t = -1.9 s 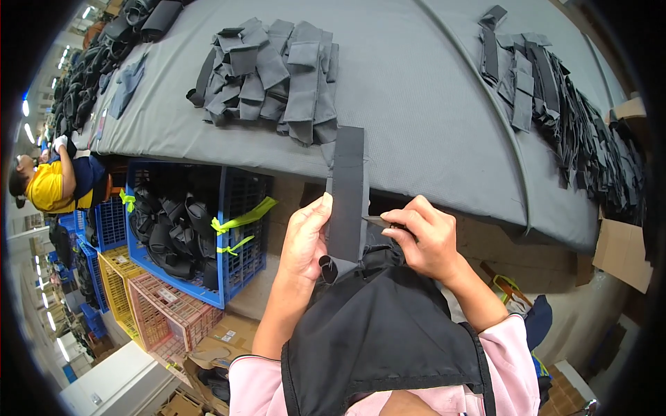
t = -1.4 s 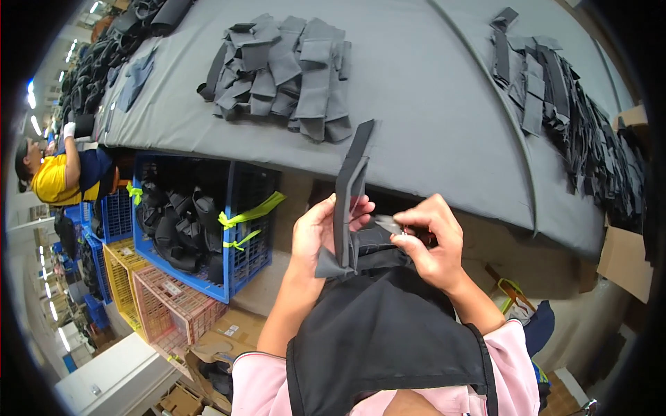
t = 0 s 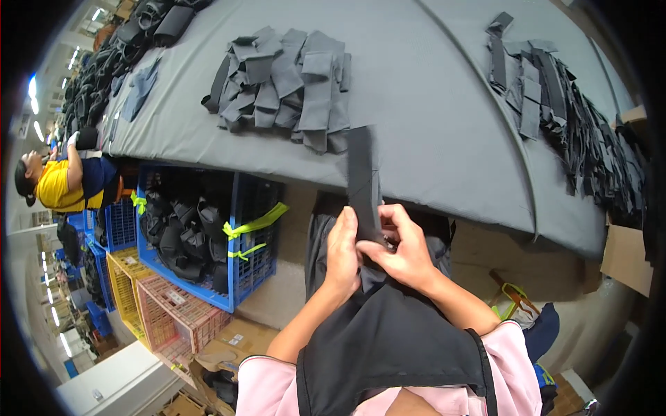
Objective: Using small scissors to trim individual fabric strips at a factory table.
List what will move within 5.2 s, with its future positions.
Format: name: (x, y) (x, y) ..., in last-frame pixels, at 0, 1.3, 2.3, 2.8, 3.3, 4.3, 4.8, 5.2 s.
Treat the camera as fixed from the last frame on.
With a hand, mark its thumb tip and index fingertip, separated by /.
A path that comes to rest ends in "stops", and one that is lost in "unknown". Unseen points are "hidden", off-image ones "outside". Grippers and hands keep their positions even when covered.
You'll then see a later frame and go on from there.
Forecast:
gray and black fabric strip: (363, 192) (369, 225) (375, 226) (378, 228) (373, 232) (379, 237) (379, 244) (379, 250)
small thread scissors with orange cord: (387, 239) (414, 217) (414, 221) (401, 218) (406, 215) (410, 191) (418, 198) (434, 194)
left hand: (345, 209)/(374, 206) (373, 222)/(381, 225) (391, 237)/(387, 224) (392, 240)/(385, 213) (369, 224)/(382, 220) (392, 217)/(378, 180) (395, 223)/(384, 181) (394, 237)/(396, 196)
right hand: (364, 245)/(372, 220) (407, 223)/(415, 205) (408, 228)/(412, 211) (403, 223)/(408, 211) (402, 226)/(405, 209) (406, 198)/(414, 182) (418, 202)/(422, 184) (432, 203)/(436, 186)

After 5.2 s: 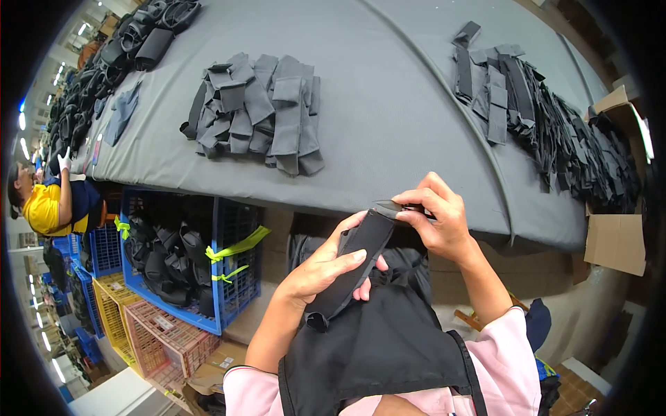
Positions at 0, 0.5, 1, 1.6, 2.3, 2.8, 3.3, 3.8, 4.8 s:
gray and black fabric strip: (352, 265) (359, 267) (358, 272) (359, 272) (381, 234) (384, 217) (354, 247) (356, 251) (362, 249)
small thread scissors with orange cord: (401, 208) (403, 221) (410, 233) (407, 235) (420, 227) (410, 203) (396, 208) (385, 236) (379, 237)
left hand: (364, 251)/(366, 213) (374, 260)/(376, 223) (375, 265)/(382, 225) (373, 268)/(383, 232) (367, 262)/(381, 217) (364, 242)/(375, 191) (362, 237)/(364, 228) (364, 242)/(362, 225) (369, 250)/(349, 212)
right hand: (400, 217)/(402, 201) (407, 223)/(402, 214) (410, 240)/(410, 221) (413, 243)/(412, 225) (414, 231)/(416, 216) (392, 213)/(397, 206) (384, 215)/(394, 200) (386, 242)/(389, 230) (381, 243)/(382, 230)

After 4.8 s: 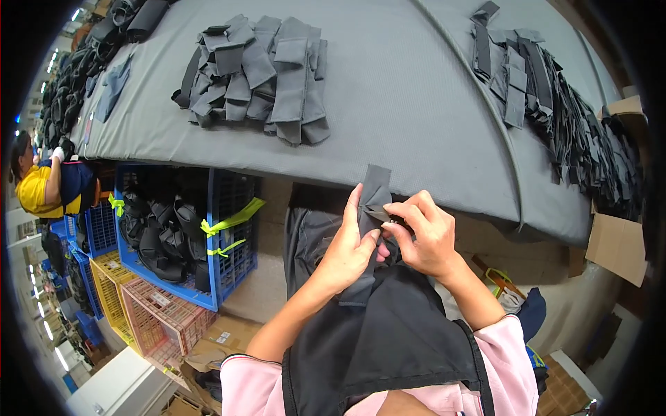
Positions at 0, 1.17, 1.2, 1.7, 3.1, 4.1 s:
gray and black fabric strip: (368, 229) (369, 235) (370, 236) (368, 242) (362, 229) (368, 230)
small thread scissors with orange cord: (389, 217) (395, 244) (394, 243) (387, 245) (399, 244) (418, 223)
left hand: (377, 230)/(356, 187) (375, 236)/(368, 230) (376, 239)/(369, 231) (372, 243)/(374, 242) (361, 226)/(366, 224) (363, 233)/(367, 218)
right hand: (391, 223)/(393, 210) (390, 238)/(382, 230) (388, 237)/(378, 227) (392, 251)/(389, 229) (400, 250)/(402, 236) (411, 233)/(417, 216)

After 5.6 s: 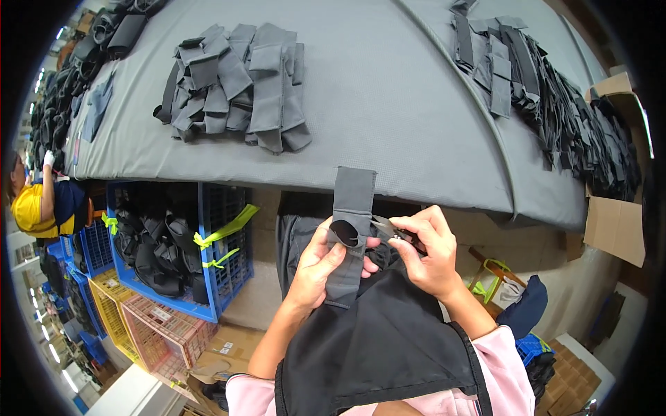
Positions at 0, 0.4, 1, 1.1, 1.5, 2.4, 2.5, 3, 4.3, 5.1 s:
gray and black fabric strip: (350, 235) (351, 237) (356, 238) (349, 236) (322, 203) (334, 209) (335, 209) (330, 207) (331, 204) (319, 210)
small thread scissors with orange cord: (395, 232) (390, 227) (394, 226) (395, 225) (383, 262) (357, 272) (357, 272) (360, 274) (361, 275) (377, 266)
left hand: (343, 243)/(347, 212) (343, 242)/(354, 222) (348, 242)/(355, 217) (342, 235)/(350, 213) (307, 194)/(320, 180) (317, 191)/(333, 186) (318, 191)/(335, 184) (314, 190)/(328, 183) (315, 189)/(327, 181) (291, 193)/(320, 187)
right hand: (392, 237)/(396, 218) (391, 236)/(395, 217) (394, 234)/(394, 217) (395, 231)/(394, 216) (382, 272)/(383, 252) (365, 277)/(362, 266) (367, 277)/(364, 266) (366, 280)/(364, 266) (367, 280)/(373, 273) (371, 276)/(372, 259)

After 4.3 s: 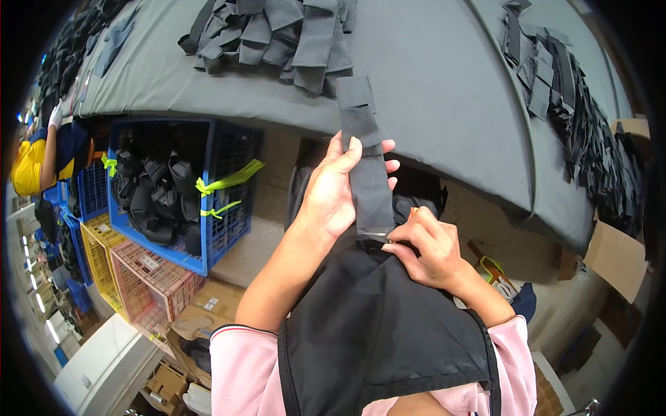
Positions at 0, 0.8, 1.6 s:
gray and black fabric strip: (365, 158) (352, 161) (358, 157)
small thread scissors with orange cord: (387, 239) (405, 232) (385, 263)
left hand: (352, 138)/(365, 133) (325, 138)/(358, 137) (350, 132)/(357, 127)
right hand: (391, 246)/(401, 238) (397, 242)/(400, 224) (385, 256)/(375, 235)

